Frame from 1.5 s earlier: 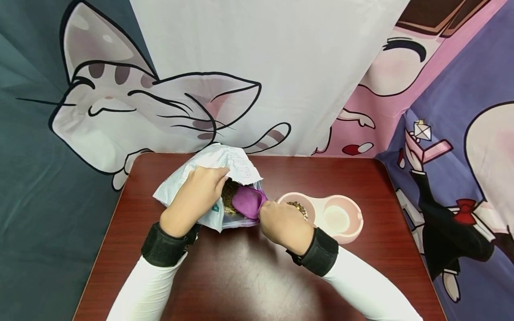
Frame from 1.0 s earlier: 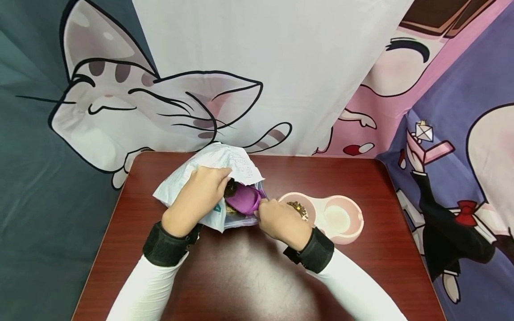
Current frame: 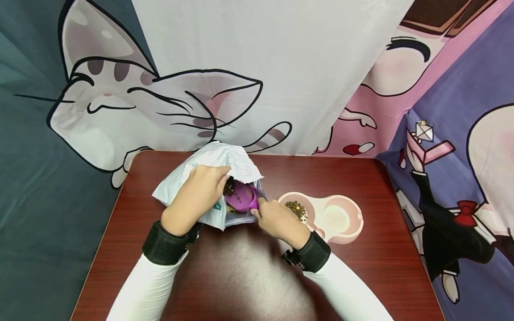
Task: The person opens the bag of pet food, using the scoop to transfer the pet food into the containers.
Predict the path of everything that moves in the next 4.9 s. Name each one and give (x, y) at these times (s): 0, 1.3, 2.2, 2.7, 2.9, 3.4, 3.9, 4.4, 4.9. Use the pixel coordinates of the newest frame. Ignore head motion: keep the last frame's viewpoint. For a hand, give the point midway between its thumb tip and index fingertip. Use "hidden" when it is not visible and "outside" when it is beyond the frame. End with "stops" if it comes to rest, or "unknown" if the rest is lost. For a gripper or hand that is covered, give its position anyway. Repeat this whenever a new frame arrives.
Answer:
purple plastic scoop: (248, 201) (251, 203) (287, 206) (328, 205) (339, 209) (363, 219) (366, 221) (365, 218) (368, 216)
right hand: (249, 211) (253, 214) (297, 217) (338, 216) (349, 220) (371, 227) (374, 229) (373, 227) (375, 224)

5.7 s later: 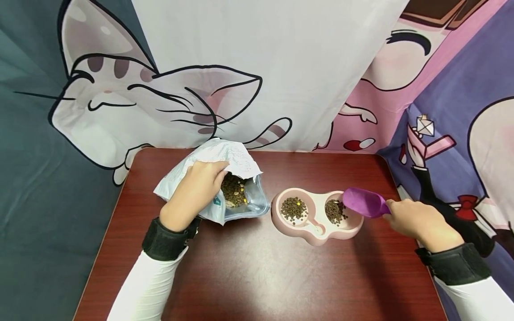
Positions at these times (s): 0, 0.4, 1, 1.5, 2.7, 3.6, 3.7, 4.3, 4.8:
purple plastic scoop: (372, 205) (373, 190) (379, 195) (379, 206) (377, 218) (376, 220) (377, 220) stops
right hand: (380, 216) (381, 206) (379, 210) (371, 221) (368, 232) (370, 232) (371, 231) (348, 207) (281, 191)

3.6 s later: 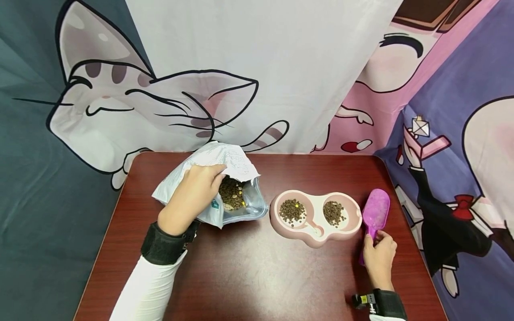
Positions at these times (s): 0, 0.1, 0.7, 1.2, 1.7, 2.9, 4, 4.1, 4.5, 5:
teal and white pet food bag: (212, 185) (212, 185) (213, 185) (213, 187) (212, 186) (221, 198) (224, 197) (225, 198) (223, 203) (216, 212)
left hand: (219, 170) (219, 170) (221, 170) (221, 171) (222, 173) (202, 169) (199, 209) (199, 211) (188, 212) (163, 199)
right hand: (369, 233) (369, 231) (346, 208) (278, 193) (251, 196) (255, 209) (250, 179) (251, 179) (257, 181) (259, 188)

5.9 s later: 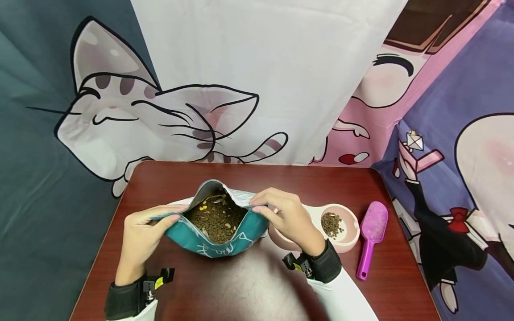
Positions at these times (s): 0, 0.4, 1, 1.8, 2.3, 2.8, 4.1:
left hand: (173, 213) (162, 204) (159, 209) (172, 214) (172, 211) (170, 204) (167, 200)
right hand: (245, 208) (255, 198) (257, 197) (242, 203) (247, 200) (238, 201) (231, 199)

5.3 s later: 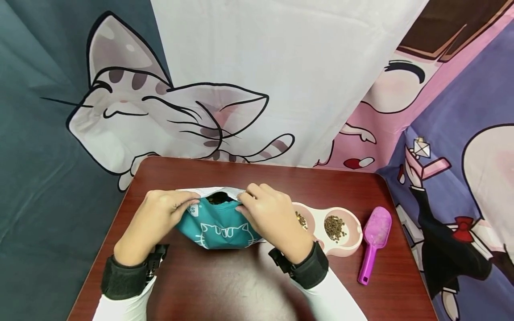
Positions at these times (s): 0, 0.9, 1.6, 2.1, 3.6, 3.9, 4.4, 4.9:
right hand: (233, 202) (225, 203) (220, 203) (212, 201) (208, 203) (206, 203) (232, 206) (235, 206)

